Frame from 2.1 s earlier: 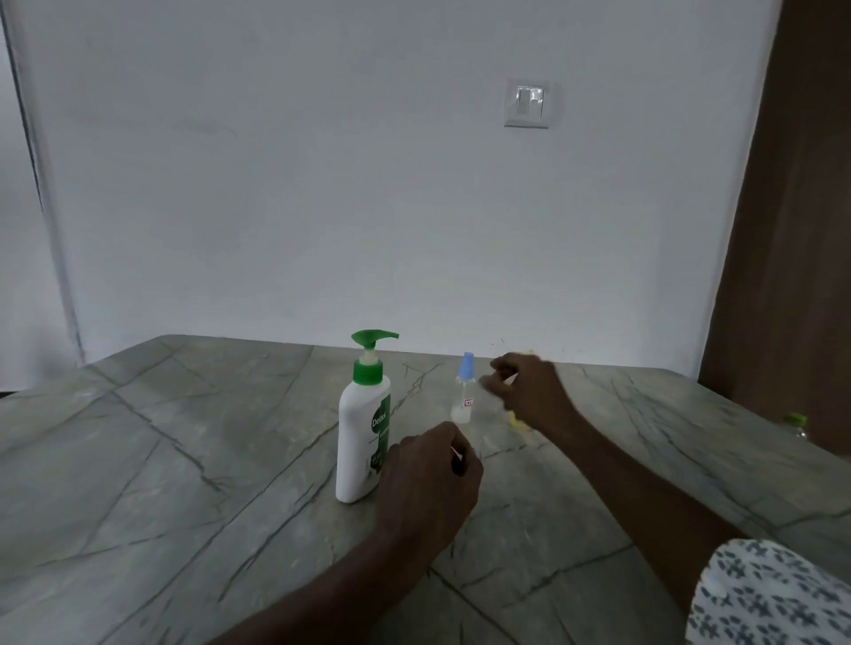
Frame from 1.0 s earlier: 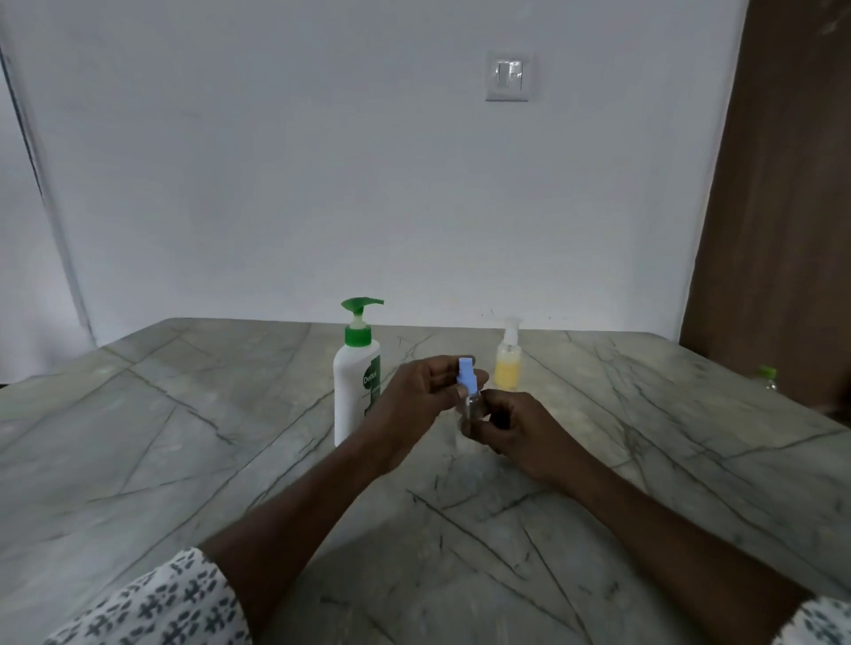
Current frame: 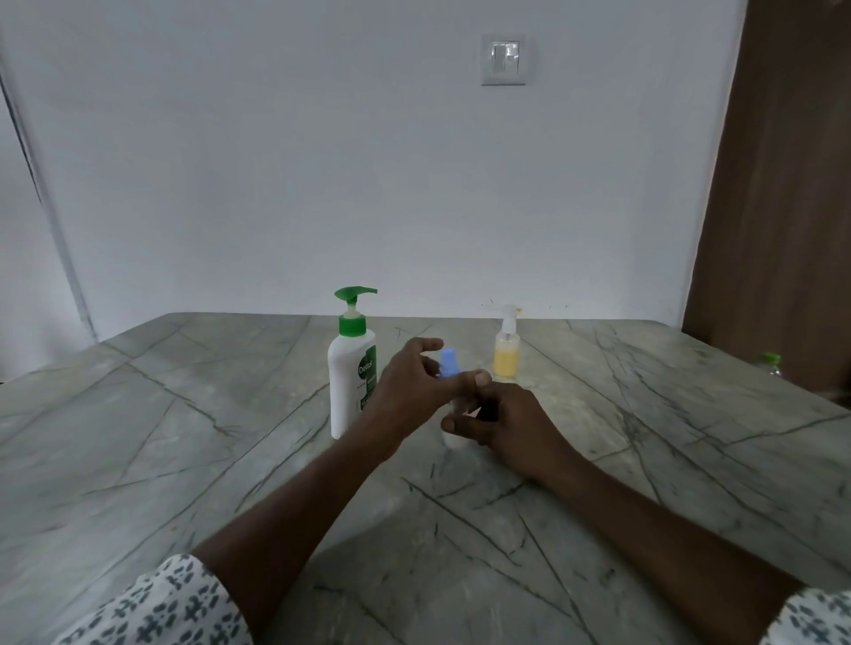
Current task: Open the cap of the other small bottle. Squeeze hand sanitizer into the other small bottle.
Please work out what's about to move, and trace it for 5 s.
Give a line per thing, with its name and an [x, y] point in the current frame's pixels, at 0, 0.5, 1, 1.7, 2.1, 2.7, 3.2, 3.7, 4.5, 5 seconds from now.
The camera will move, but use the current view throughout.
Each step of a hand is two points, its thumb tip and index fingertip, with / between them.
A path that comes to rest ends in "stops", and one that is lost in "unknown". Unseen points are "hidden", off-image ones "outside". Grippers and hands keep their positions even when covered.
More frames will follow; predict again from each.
small clear plastic bottle: [457, 418] [457, 422] [460, 425] [460, 415] [459, 414] [459, 414] [462, 412] [471, 371] [413, 312] [407, 317]
blue spray cap with tube: [449, 362] [462, 370] [467, 367] [550, 357] [510, 374] stops
left hand: [487, 375]/[449, 347] [486, 414]/[457, 408] [485, 415]/[459, 414] [492, 417]/[462, 401] [492, 414]/[462, 399] [492, 413]/[461, 390] [397, 319]/[413, 319] [356, 226]/[351, 244] [355, 296]/[358, 306] unknown
right hand: [443, 420]/[450, 409] [467, 381]/[476, 373] [458, 377]/[466, 376] [537, 364]/[541, 354] [504, 376]/[513, 373] [502, 377]/[526, 359] [458, 429]/[471, 416] [463, 385]/[465, 353] [417, 339]/[422, 317] [424, 342]/[431, 317]

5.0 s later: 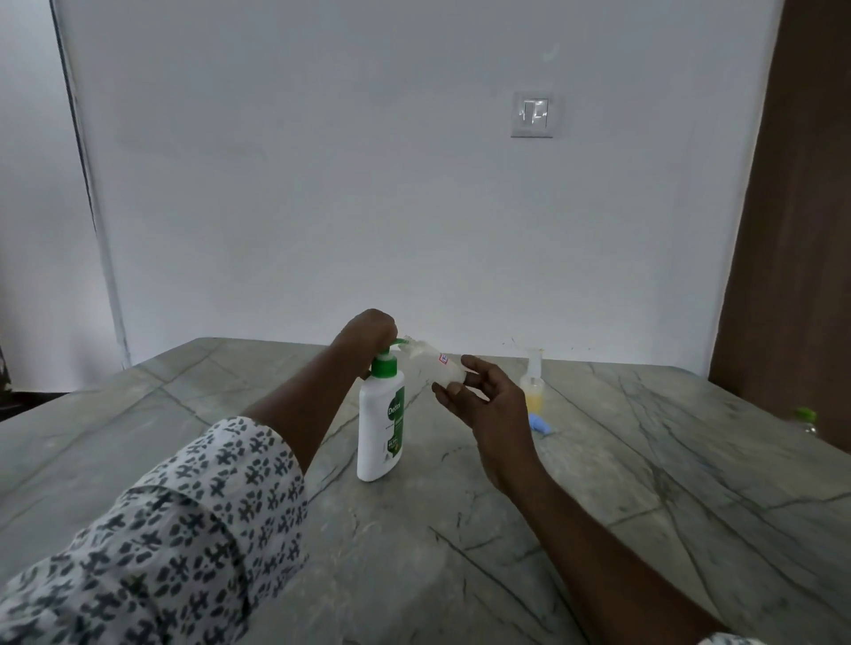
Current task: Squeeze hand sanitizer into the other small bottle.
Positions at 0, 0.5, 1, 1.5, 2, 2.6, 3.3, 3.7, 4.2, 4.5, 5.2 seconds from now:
right hand: [452, 388]/[459, 363] [451, 393]/[454, 369] [455, 397]/[451, 384] [457, 390]/[457, 370] [456, 393]/[456, 374] stops

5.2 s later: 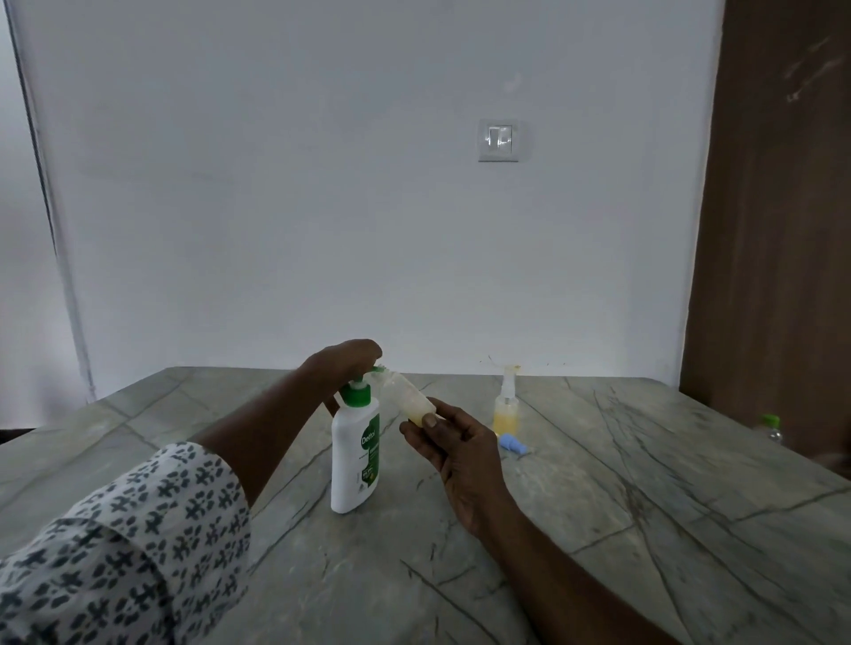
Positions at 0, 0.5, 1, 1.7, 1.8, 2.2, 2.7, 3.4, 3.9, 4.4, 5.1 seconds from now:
left hand: [376, 357]/[369, 372] [366, 375]/[365, 388] [378, 347]/[367, 367] [383, 345]/[371, 363] [383, 344]/[372, 364] [372, 369]/[367, 383] [380, 351]/[371, 370] [385, 349]/[370, 365] [373, 370]/[367, 382] [380, 351]/[367, 371] [383, 347]/[368, 366]

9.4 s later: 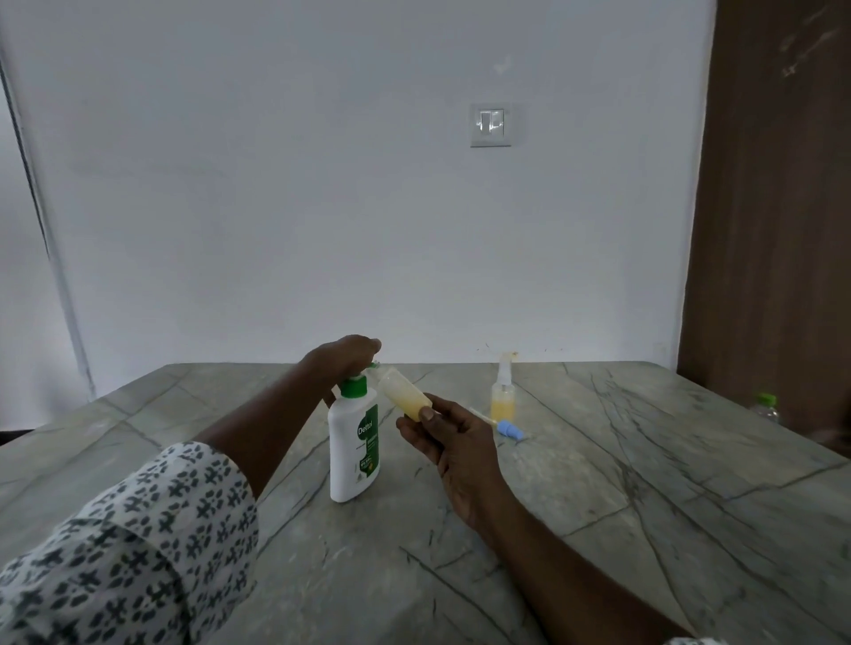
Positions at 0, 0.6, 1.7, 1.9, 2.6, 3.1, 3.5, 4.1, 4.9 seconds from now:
left hand: [380, 346]/[365, 364] [385, 331]/[366, 354] [387, 332]/[367, 358] [387, 322]/[365, 350] [388, 327]/[367, 353] [383, 328]/[362, 359] [387, 317]/[363, 352] [386, 328]/[367, 358] [388, 326]/[367, 354]

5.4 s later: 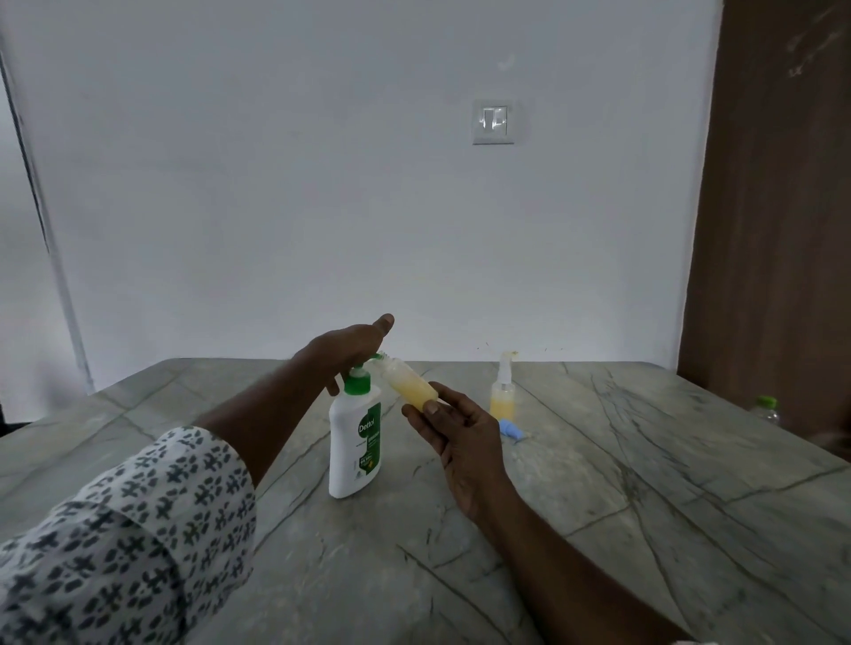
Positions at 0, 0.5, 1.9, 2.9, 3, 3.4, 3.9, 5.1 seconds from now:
right hand: [427, 406]/[429, 384] [424, 408]/[426, 387] [427, 408]/[426, 387] [427, 408]/[427, 387] [427, 408]/[427, 387] [424, 406]/[419, 393] [421, 409]/[407, 406] [429, 402]/[427, 385]

